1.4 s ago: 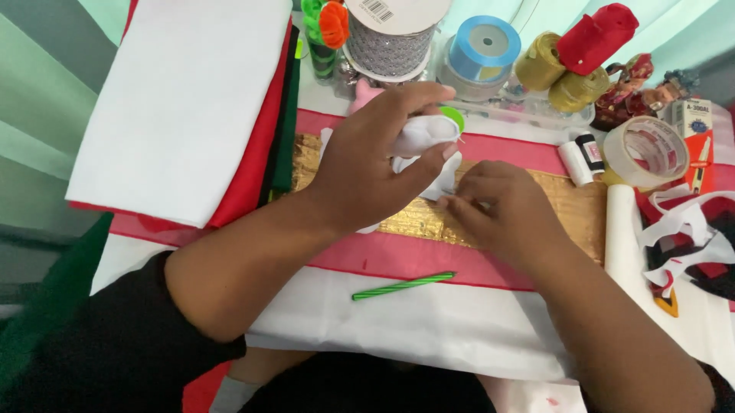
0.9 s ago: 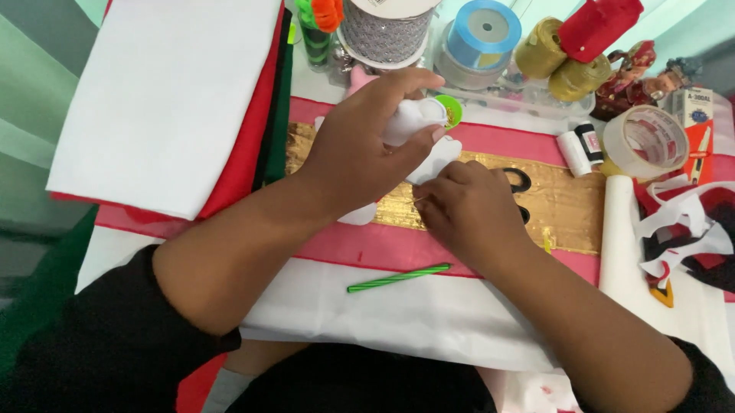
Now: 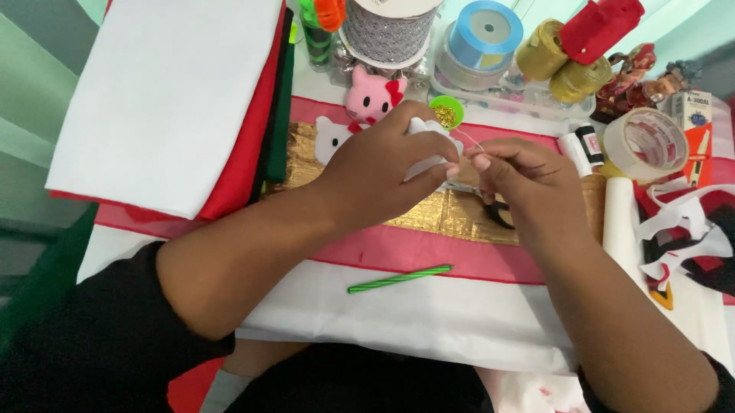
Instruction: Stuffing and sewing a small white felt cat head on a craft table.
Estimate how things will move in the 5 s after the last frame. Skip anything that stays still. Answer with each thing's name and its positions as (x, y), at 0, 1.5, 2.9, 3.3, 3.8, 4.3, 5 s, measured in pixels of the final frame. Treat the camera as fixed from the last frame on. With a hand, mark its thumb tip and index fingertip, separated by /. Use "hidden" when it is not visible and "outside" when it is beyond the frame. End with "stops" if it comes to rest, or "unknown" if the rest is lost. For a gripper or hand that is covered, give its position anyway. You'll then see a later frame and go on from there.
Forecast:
short white thread remnant: (469, 139) (507, 168) (472, 169) (479, 150) (481, 149) (484, 145) (470, 167)
left hand: (450, 167)/(454, 163) (457, 175)/(471, 167) (444, 178)/(447, 181) (438, 161)/(439, 164) (441, 166)/(441, 173) (437, 162)/(449, 150) (450, 194)/(453, 187)
right hand: (479, 159)/(470, 155) (574, 136)/(537, 152) (501, 154)/(505, 139) (506, 158)/(508, 130) (498, 164)/(504, 128) (501, 159)/(511, 125) (477, 175)/(486, 141)

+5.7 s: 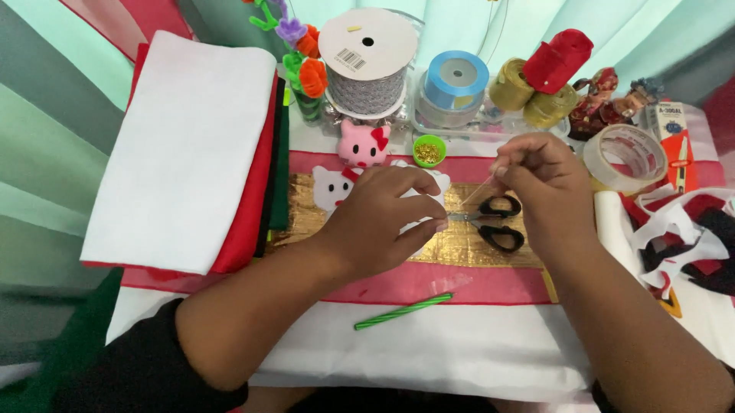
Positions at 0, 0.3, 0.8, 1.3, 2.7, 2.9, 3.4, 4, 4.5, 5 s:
white thread spool: (557, 173) (557, 173) (557, 173) (557, 173) (451, 171) (441, 184) (462, 164) (481, 179) hidden hidden
left hand: (437, 223)/(442, 218) (437, 211)/(438, 211) (434, 207)/(435, 204) (433, 211)/(436, 212) (418, 169)/(436, 174) (418, 168)/(430, 172) (415, 170)/(425, 174) (403, 160)/(410, 173) (426, 198)/(429, 202) (424, 194)/(427, 204)
right hand: (501, 171)/(505, 153) (589, 132)/(587, 122) (729, 155)/(711, 142) unknown

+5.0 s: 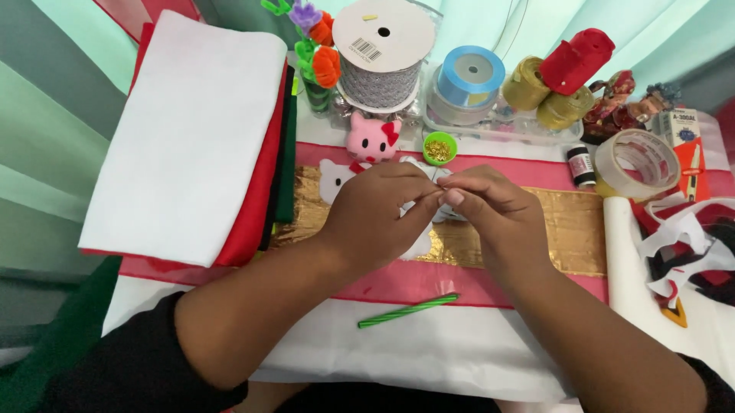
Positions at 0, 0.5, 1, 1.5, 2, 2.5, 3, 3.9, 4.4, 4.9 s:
sewing needle: (434, 178) (437, 179) (440, 180) (445, 188) (446, 198) stops
long white thread strand: hidden hidden (461, 188) (461, 193) (453, 203) stops
left hand: (440, 191)/(442, 201) (450, 206)/(453, 205) (440, 199)/(443, 153) (439, 202)/(440, 197) (436, 204)/(439, 205) stops
right hand: (451, 194)/(445, 184) (460, 196)/(455, 197) (476, 188)/(474, 185) (472, 194)/(469, 191) (462, 201)/(462, 200) stops

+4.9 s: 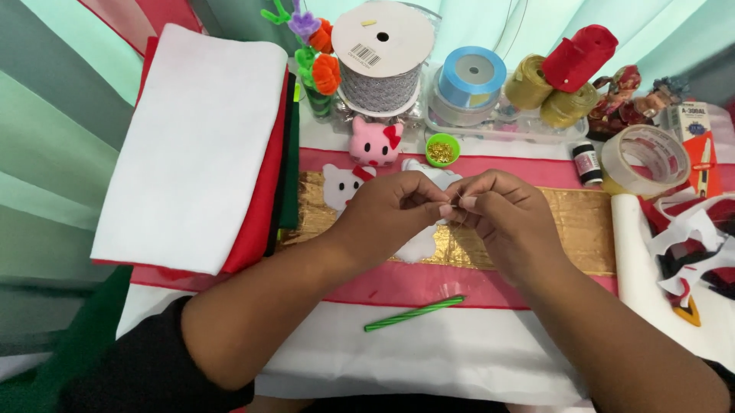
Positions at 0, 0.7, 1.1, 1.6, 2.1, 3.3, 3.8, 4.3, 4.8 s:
sewing needle: (451, 201) (450, 203) (452, 203) (450, 200) (451, 205) (445, 178) (419, 153) (402, 139) (403, 140)
long white thread strand: (456, 205) (455, 206) (456, 204) (453, 199) (457, 201) (490, 154) (483, 143) (413, 139) (407, 143)
left hand: (442, 208)/(445, 207) (439, 208)/(444, 208) (442, 208)/(447, 208) (441, 207)/(445, 206) (438, 212)/(445, 212) (441, 193)/(441, 190) (416, 168)/(419, 165) (404, 154)/(403, 157) (400, 152)/(402, 154)
right hand: (465, 201)/(465, 202) (464, 201)/(465, 201) (466, 199)/(464, 199) (460, 197)/(459, 194) (464, 190)/(459, 194) (549, 130)/(541, 138) (561, 146)/(554, 155) (544, 143)/(551, 128) (652, 100)/(689, 67)

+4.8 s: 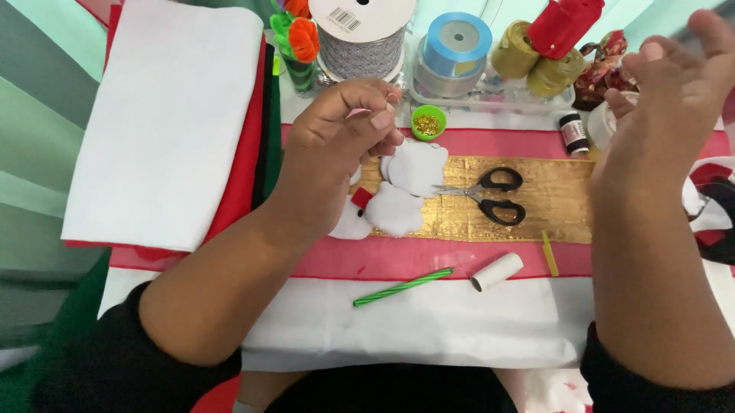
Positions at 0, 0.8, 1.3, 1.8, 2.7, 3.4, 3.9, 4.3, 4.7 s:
sewing needle: (387, 104) hidden hidden hidden hidden (408, 136) (417, 159) (413, 165) (413, 180)
long white thread strand: (392, 108) (428, 165) (473, 144) (495, 118) (504, 113) (493, 141) stops
left hand: (384, 117)/(386, 119) (395, 124)/(394, 134) (386, 117)/(386, 124) (364, 108)/(367, 114) (361, 106)/(360, 115) (397, 139)/(400, 143) (409, 168)/(415, 172) (404, 175)/(409, 182) (397, 190)/(402, 198)
right hand: (642, 60)/(680, 23) (445, 166)/(441, 171) (519, 136)/(513, 147) (580, 101)/(570, 113) (579, 101)/(568, 112) (574, 105)/(567, 115) (566, 108)/(560, 116) (558, 109)/(558, 116) (554, 112)/(550, 119)

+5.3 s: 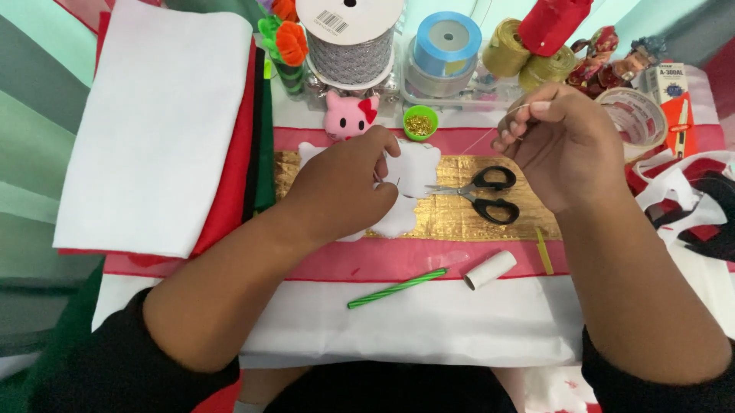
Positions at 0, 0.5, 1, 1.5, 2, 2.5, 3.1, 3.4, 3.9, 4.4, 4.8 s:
black-handled scissors: (480, 193) (480, 193) (480, 193) (480, 193) (475, 192) (475, 193) (505, 160) (499, 164) (489, 158) (488, 159) (485, 151)
long white thread strand: (479, 140) (447, 169) (430, 171) (416, 156) (396, 148) (378, 124) (344, 65) (340, 69) (372, 102) (396, 125) (408, 135)
left hand: (381, 188)/(392, 161) (427, 177)/(433, 176) (423, 165)/(427, 187) (406, 146)/(413, 152) (391, 130)/(394, 142) (370, 106)/(378, 118) (351, 99)/(359, 107) (362, 108)/(377, 112) (378, 121)/(387, 122) (407, 141)/(420, 138) (420, 159)/(427, 154)
right hand: (538, 113)/(529, 121) (471, 164)/(464, 170) (438, 177)/(429, 176) (431, 174)/(426, 176) (501, 194)/(489, 179) (497, 209)/(497, 180) (508, 177)/(529, 159) (505, 180)/(531, 168) (497, 175)/(515, 161) (491, 164)/(498, 158) (433, 187)/(425, 176)

